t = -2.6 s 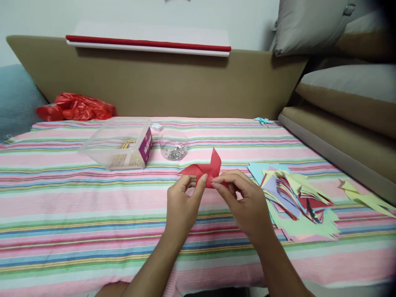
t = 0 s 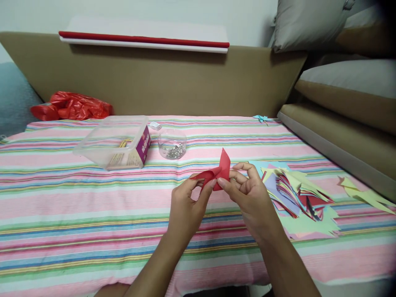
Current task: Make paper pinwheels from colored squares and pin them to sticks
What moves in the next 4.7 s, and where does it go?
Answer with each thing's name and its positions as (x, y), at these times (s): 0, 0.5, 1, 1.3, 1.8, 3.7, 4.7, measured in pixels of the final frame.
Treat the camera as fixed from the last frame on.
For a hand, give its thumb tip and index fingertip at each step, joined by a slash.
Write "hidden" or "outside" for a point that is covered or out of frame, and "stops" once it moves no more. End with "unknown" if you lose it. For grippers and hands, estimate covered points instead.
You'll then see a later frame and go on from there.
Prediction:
red paper pinwheel: (216, 175) (218, 177) (218, 180) (216, 180) (213, 186) (242, 169) (257, 188)
thin wooden stick: hidden hidden hidden hidden hidden (137, 96) (228, 176)
left hand: (214, 182)/(215, 187) (215, 184)/(218, 180) (212, 184)/(217, 180) (210, 183)/(213, 181) (213, 187)/(212, 190) (147, 116)/(146, 125) (212, 189)/(221, 184)
right hand: (221, 178)/(232, 169) (220, 180)/(215, 172) (219, 180)/(217, 176) (219, 180)/(219, 183) (212, 189)/(215, 192) (246, 171)/(242, 176) (268, 184)/(268, 183)

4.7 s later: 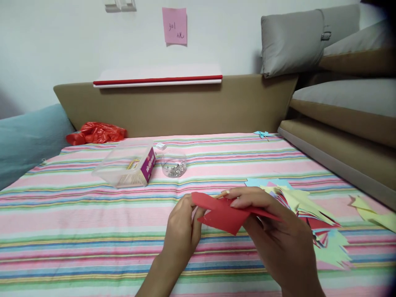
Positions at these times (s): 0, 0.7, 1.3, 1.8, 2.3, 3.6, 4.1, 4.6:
red paper pinwheel: (226, 211) (232, 211) (239, 198) (236, 190) (193, 170) (249, 133) stops
thin wooden stick: (214, 197) (217, 201) (216, 201) (215, 201) (196, 189) (254, 137) (254, 139) (257, 139)
left hand: (200, 209)/(207, 205) (198, 210)/(209, 206) (202, 210)/(217, 203) (206, 211)/(215, 207) (200, 193)/(203, 194) unknown
right hand: (238, 208)/(233, 207) (239, 208)/(234, 209) (239, 197)/(236, 198) (235, 190)/(237, 190) (200, 208)/(199, 216) (254, 142)/(260, 140) (256, 143)/(262, 142) (284, 157)/(285, 159)

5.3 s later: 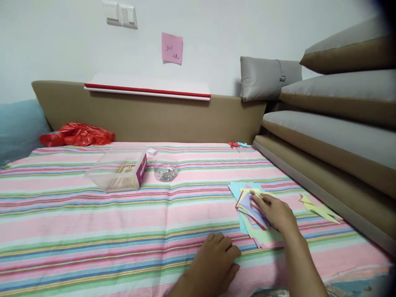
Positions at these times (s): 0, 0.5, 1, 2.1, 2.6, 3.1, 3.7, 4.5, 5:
pale yellow paper square: (260, 196) (260, 196) (260, 196) (261, 194) (261, 195) (280, 199) (257, 183) (192, 199) (201, 196)
left hand: (239, 270)/(239, 261) (240, 268)/(240, 260) (241, 267)/(240, 260) (240, 267)/(240, 260) (240, 267)/(240, 260) (240, 267)/(240, 261) (224, 222)/(224, 218) (199, 196)/(197, 193) (205, 200)/(205, 204)
right hand: (255, 197)/(258, 197) (257, 191)/(259, 201) (258, 190)/(260, 199) (257, 191)/(260, 186) (257, 193)/(260, 187) (283, 199)/(280, 194) (273, 184)/(262, 179) (207, 210)/(202, 205) (206, 203)/(205, 206)

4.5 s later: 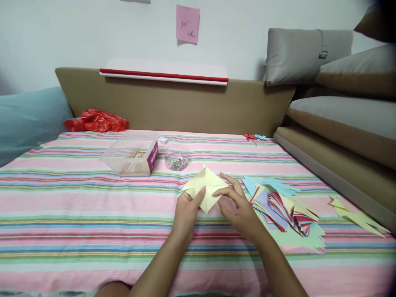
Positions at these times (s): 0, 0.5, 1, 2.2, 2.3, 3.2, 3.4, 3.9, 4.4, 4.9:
pale yellow paper square: (205, 188) (212, 185) (212, 186) (222, 200) (222, 204) (218, 190) (206, 183) (213, 185) (219, 188) (219, 188)
left hand: (210, 186)/(208, 183) (218, 191)/(216, 195) (218, 191)/(215, 190) (222, 206)/(213, 180) (222, 207)/(213, 182) (219, 191)/(216, 197) (207, 184)/(207, 190) (212, 189)/(207, 197) (219, 192)/(214, 202) (218, 191)/(214, 199)
right hand: (218, 202)/(213, 196) (218, 194)/(216, 197) (218, 193)/(220, 196) (224, 204)/(216, 195) (222, 203)/(216, 197) (223, 190)/(219, 183) (225, 195)/(232, 178) (220, 195)/(219, 197) (218, 193)/(218, 197) (218, 196)/(216, 199)

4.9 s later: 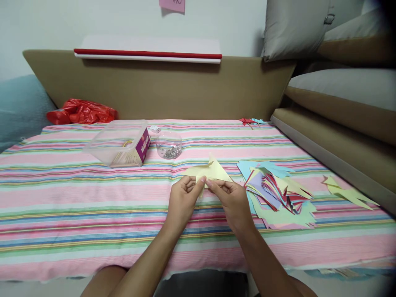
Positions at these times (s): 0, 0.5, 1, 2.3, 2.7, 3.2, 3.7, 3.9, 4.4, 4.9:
pale yellow paper square: (209, 173) (214, 186) (213, 179) (208, 173) (209, 174) (191, 169) (205, 172) (206, 172) (209, 173) (214, 184)
left hand: (207, 176)/(204, 185) (209, 184)/(201, 194) (209, 183)/(206, 182) (205, 176)/(205, 181) (207, 176)/(204, 184) (188, 167)/(188, 172) (202, 174)/(198, 185) (205, 176)/(201, 185) (209, 178)/(206, 179) (207, 182)/(204, 185)
right hand: (207, 181)/(206, 185) (217, 179)/(211, 179) (213, 182)/(211, 180) (208, 178)/(207, 173) (209, 177)/(207, 173) (208, 188)/(214, 171) (210, 180)/(208, 181) (209, 180)/(210, 182) (208, 180)/(212, 184) (227, 174)/(218, 174)

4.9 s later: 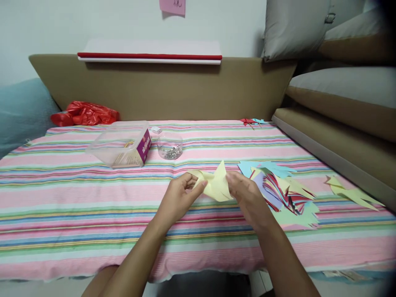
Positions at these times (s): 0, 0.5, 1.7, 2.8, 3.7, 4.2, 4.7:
pale yellow paper square: (215, 184) (218, 186) (211, 178) (206, 174) (208, 174) (200, 170) (185, 169)
left hand: (208, 181)/(205, 185) (208, 181)/(211, 180) (210, 178)/(209, 181) (207, 177)/(206, 184) (209, 177)/(208, 184) (201, 169)/(200, 174) (178, 165)/(183, 176)
right hand: (228, 174)/(219, 174) (214, 184)/(212, 181) (210, 179)/(208, 178) (212, 180)/(212, 182) (211, 180)/(212, 184) (236, 168)/(229, 169) unknown

